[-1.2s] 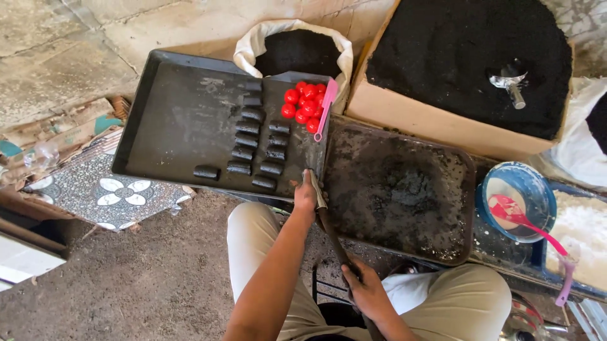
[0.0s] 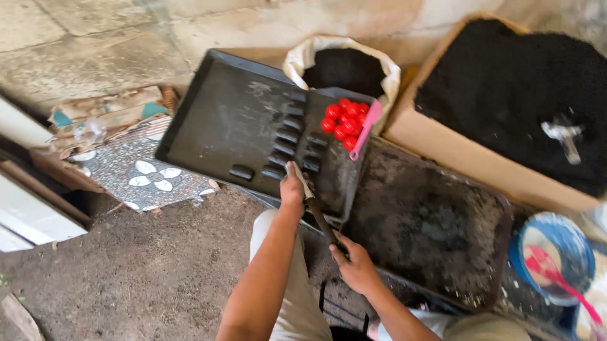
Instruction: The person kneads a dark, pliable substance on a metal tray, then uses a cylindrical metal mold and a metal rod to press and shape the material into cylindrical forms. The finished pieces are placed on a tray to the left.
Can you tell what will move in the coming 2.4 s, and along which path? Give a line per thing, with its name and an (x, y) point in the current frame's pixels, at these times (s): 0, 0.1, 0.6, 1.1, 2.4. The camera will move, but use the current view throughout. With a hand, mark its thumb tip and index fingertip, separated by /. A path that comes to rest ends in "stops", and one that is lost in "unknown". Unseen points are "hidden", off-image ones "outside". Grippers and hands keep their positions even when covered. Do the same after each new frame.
cylindrical metal mold: (302, 182) (289, 174) (255, 156) (258, 161) (370, 196)
long dark metal rod: (327, 231) (313, 219) (283, 200) (282, 199) (389, 237)
left hand: (288, 163)/(305, 175) (274, 156)/(290, 166) (243, 138)/(256, 154) (247, 141)/(258, 160) (376, 195)/(367, 197)
right hand: (329, 244)/(329, 228) (315, 231)/(316, 219) (281, 204)/(280, 202) (274, 196)/(276, 193) (386, 238)/(389, 226)

